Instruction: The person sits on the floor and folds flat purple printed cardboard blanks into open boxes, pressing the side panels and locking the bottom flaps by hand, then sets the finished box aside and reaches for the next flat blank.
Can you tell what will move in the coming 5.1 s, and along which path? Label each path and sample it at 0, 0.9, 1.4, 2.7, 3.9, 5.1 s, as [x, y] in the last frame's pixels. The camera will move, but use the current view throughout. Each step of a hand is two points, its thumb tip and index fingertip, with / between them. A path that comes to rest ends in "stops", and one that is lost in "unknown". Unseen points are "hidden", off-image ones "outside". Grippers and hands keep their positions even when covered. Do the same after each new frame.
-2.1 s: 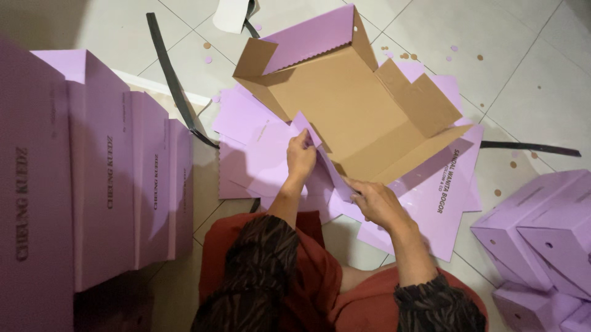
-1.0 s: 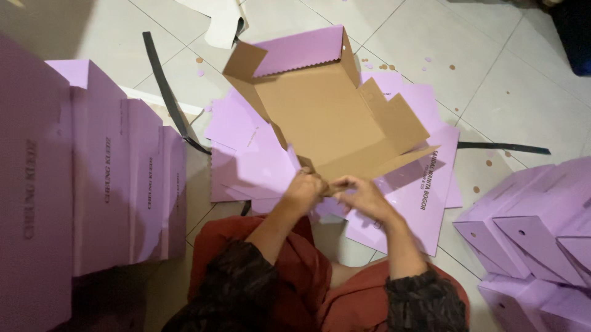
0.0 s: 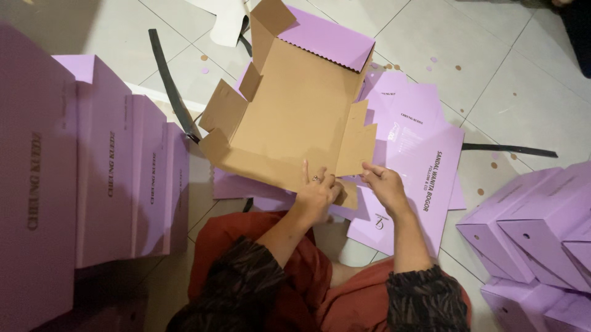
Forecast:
left hand: [329, 206]/[335, 187] [332, 204]/[337, 192] [332, 200]/[332, 193] [337, 196]/[336, 193] [330, 208]/[331, 199] [298, 178]/[295, 171]
right hand: [363, 173]/[364, 165] [361, 175]/[368, 163] [355, 176]/[349, 172] [345, 183]/[345, 174] [341, 198]/[338, 183] [337, 204]/[330, 175]

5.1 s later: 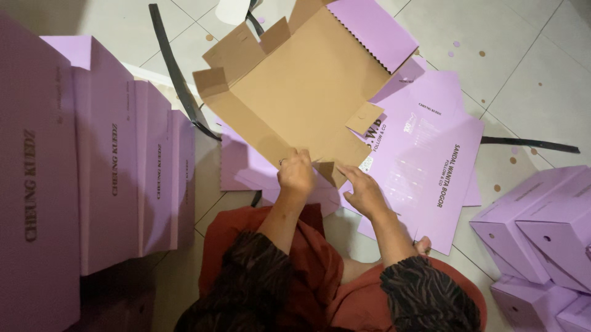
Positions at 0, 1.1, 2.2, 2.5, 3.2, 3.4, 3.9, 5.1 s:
purple cardboard box blank with brown interior: [305, 85] [400, 154] [402, 157] [402, 154] [399, 156] [400, 156] [408, 148] [407, 135]
left hand: [306, 167]/[303, 160] [298, 168]/[295, 150] [334, 190]/[347, 170] [333, 191]/[347, 170] [333, 183]/[343, 165] [303, 165]/[308, 145] [306, 157]/[302, 147] [331, 178]/[336, 172]
right hand: [346, 195]/[340, 165] [349, 177]/[356, 172] [375, 224]/[375, 182] [385, 225]/[381, 184] [364, 193]/[365, 163] [348, 184]/[357, 162] [364, 182]/[376, 179] [357, 182]/[358, 176]

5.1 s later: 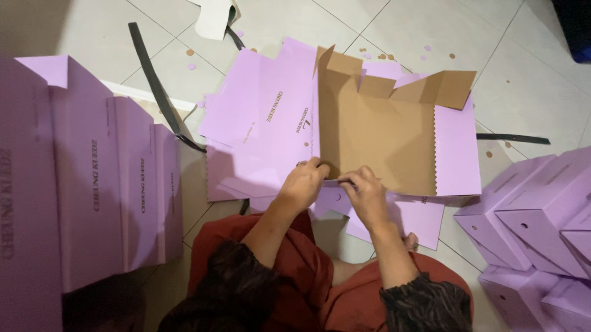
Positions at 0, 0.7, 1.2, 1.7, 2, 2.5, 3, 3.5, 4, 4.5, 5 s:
purple cardboard box blank with brown interior: [386, 136] [389, 139] [388, 139] [385, 139] [372, 128] [333, 121] [338, 118] [339, 119] [339, 126] [345, 122] [344, 119]
left hand: [317, 182]/[321, 176] [316, 186]/[320, 181] [317, 186]/[319, 183] [322, 186]/[324, 187] [326, 192]/[327, 191] [330, 195]/[326, 192] [324, 196]/[327, 202] [325, 201]/[328, 200] [340, 203]/[340, 203] [341, 200]/[339, 197] [343, 198]/[339, 198]
right hand: [341, 184]/[341, 178] [333, 192]/[337, 188] [331, 188]/[336, 190] [334, 189]/[336, 187] [335, 191]/[345, 177] [334, 192]/[337, 195] [335, 192]/[334, 194] [337, 192]/[334, 196] [345, 198]/[341, 200] [353, 202]/[345, 204] [353, 204]/[346, 209]

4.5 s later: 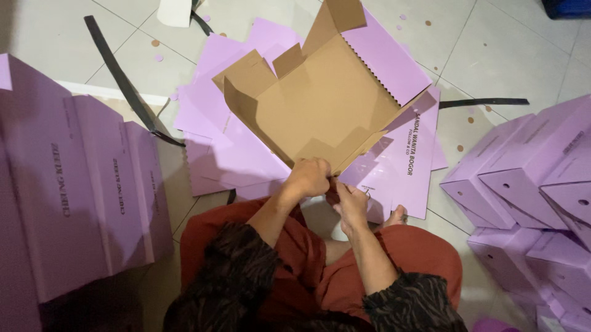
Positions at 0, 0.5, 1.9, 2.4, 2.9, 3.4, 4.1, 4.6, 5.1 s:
left hand: [326, 181]/[325, 178] [329, 179]/[324, 179] [331, 176]/[329, 175] [328, 181]/[322, 177] [313, 183]/[312, 179] [314, 181]/[317, 173] [325, 180]/[330, 176] [326, 178]/[329, 171] [322, 189]/[323, 174]
right hand: [339, 182]/[332, 184] [340, 183]/[333, 189] [339, 186]/[334, 195] [333, 184]/[329, 196] [325, 184]/[323, 194] [325, 184]/[319, 190] [331, 184]/[327, 191] [330, 182]/[325, 183] [323, 181]/[319, 182]

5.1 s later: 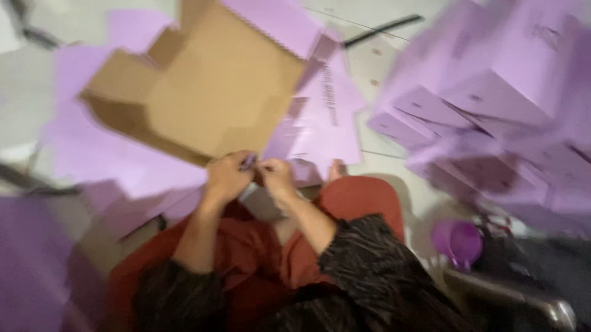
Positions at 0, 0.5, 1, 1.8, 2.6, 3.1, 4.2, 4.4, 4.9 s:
purple cardboard box blank with brown interior: [208, 78] [217, 80] [272, 90] [272, 91] [281, 87] [283, 88] [211, 63] [212, 65] [230, 60]
left hand: [256, 171]/[252, 156] [241, 175]/[248, 163] [247, 179]/[250, 171] [237, 177]/[240, 174] [247, 166]/[247, 167] [245, 166]/[249, 166] [219, 149]/[221, 146] [235, 155]/[235, 149] [169, 132]/[131, 121]
right hand: [255, 162]/[252, 165] [258, 145]/[259, 145] [242, 173]/[237, 174] [249, 168]/[248, 169] [261, 165]/[255, 160] [265, 161]/[257, 156] [265, 134]/[265, 90] [246, 155]/[232, 121] [261, 137]/[278, 133]

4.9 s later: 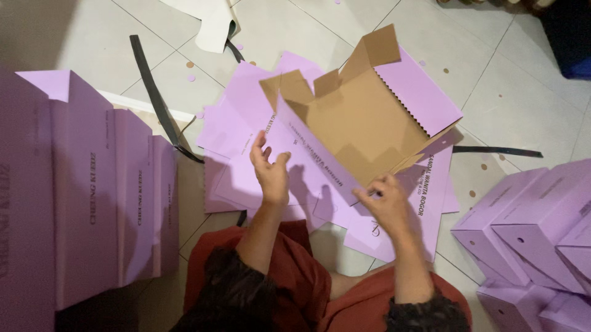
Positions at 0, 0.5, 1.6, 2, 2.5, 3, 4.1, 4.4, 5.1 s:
purple cardboard box blank with brown interior: [362, 124] [340, 126] [370, 134] [312, 136] [305, 131] [280, 147] [274, 148] [273, 151] [271, 162]
left hand: [287, 155]/[265, 134] [267, 135]/[251, 127] [360, 202]/[356, 183] [347, 198]/[331, 161] [346, 200]/[336, 189] [344, 197]/[352, 191] [339, 196]/[335, 190] [332, 212]/[346, 199] [356, 203]/[360, 197]
right hand: [354, 194]/[369, 198] [392, 213]/[397, 210] [383, 200]/[402, 202] [380, 209]/[390, 206] [375, 196]/[373, 193] [372, 203]/[379, 157] [355, 207]/[374, 162] [353, 209]/[370, 172] [358, 219]/[362, 207]

